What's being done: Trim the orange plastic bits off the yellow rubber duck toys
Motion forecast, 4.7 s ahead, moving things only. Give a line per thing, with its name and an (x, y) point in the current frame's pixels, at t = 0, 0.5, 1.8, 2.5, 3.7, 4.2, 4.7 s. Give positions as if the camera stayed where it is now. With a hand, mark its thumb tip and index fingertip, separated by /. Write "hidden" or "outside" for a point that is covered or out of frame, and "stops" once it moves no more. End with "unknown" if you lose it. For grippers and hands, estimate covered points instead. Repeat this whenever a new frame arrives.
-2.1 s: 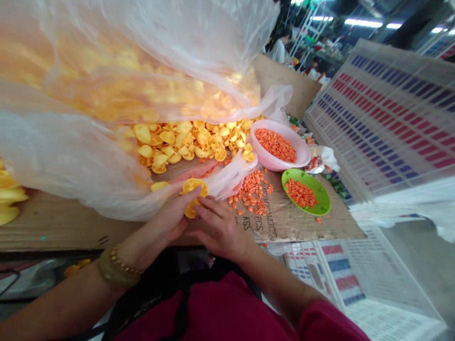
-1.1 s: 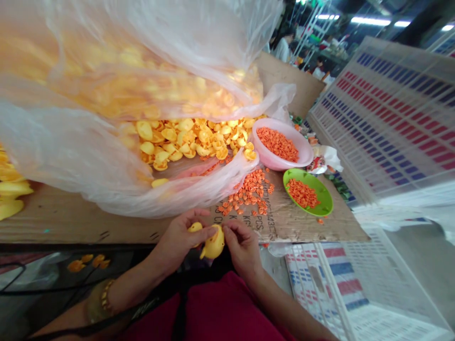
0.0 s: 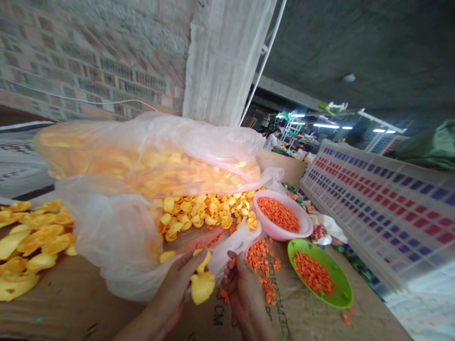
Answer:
yellow duck toy shell: (203, 280) hidden (194, 296) (193, 291) (202, 314) (201, 318) (197, 322)
small orange plastic bit: hidden (223, 269) (211, 299) hidden hidden hidden hidden
right hand: (237, 253)/(229, 256) (226, 274)/(226, 265) (215, 301)/(204, 306) (205, 317)/(199, 322) (248, 284)/(248, 287) (213, 330)/(214, 338) (209, 332)/outside

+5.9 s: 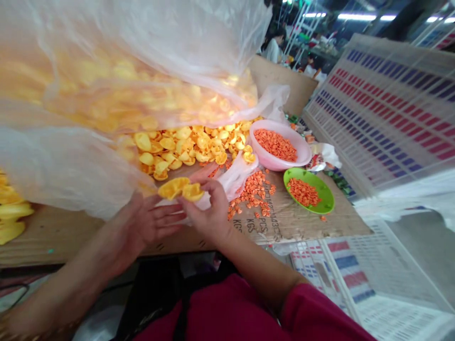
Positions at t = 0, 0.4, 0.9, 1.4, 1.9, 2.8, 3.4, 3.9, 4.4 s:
yellow duck toy shell: (181, 189) (196, 219) (213, 215) (186, 227) (190, 233) (191, 239) (194, 243) (198, 233) hidden
small orange plastic bit: hidden hidden hidden (212, 220) (203, 233) hidden hidden hidden hidden
right hand: (182, 196)/(193, 186) (250, 206)/(248, 208) (229, 195)/(224, 201) (215, 217)/(214, 218) (206, 230)/(197, 235) (204, 235)/(195, 242) (208, 254)/(202, 251) (251, 199)/(248, 203) (254, 190)/(251, 191)

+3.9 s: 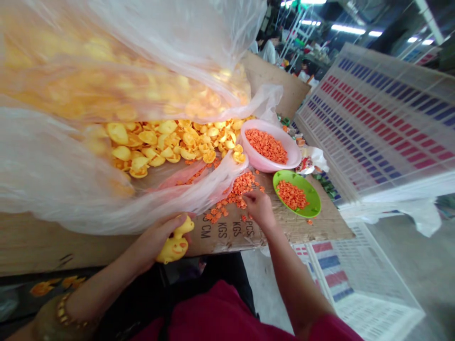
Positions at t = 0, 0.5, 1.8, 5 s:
right hand: (238, 202)/(235, 207) (243, 193)/(240, 194) (203, 232)/(197, 236) (218, 222)/(214, 221)

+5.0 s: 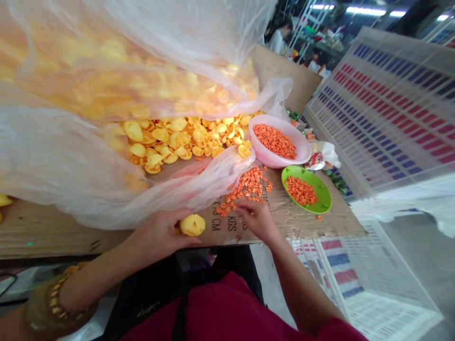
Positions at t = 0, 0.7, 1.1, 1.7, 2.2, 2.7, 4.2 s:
yellow duck toy shell: hidden (191, 230) (190, 221) (176, 234) (173, 238) (173, 246) (196, 230)
small orange plastic bit: hidden (215, 207) (209, 211) (199, 219) (189, 232) hidden hidden
right hand: (228, 213)/(224, 212) (216, 201)/(216, 207) (211, 196)/(208, 203) (201, 218)/(203, 217) (193, 229)/(186, 235) (191, 232)/(180, 240) (218, 225)/(213, 229)

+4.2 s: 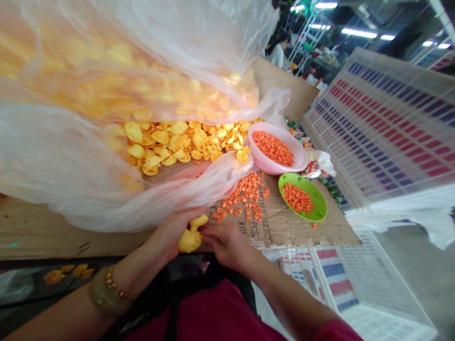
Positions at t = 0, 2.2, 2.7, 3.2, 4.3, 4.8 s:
yellow duck toy shell: (192, 235) (179, 218) hidden hidden hidden hidden
yellow duck toy shell: hidden hidden hidden hidden (194, 237) (176, 238)
left hand: (207, 212)/(208, 211) (190, 201)/(190, 199) unknown
right hand: (215, 231)/(209, 235) (197, 230)/(192, 235) (181, 209)/(179, 217) (213, 160)/(212, 156) (205, 233)/(204, 223) (224, 223)/(222, 223)

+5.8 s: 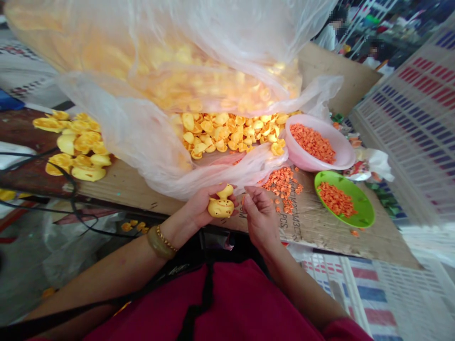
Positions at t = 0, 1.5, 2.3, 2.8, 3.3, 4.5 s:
yellow duck toy shell: (221, 205) (223, 209) (229, 211) (219, 207) (222, 212) (219, 214)
right hand: (246, 196)/(244, 195) (237, 231)/(234, 231) (238, 232)/(234, 230) (283, 209)/(280, 210) (242, 210)/(237, 207) (228, 216)/(224, 222)

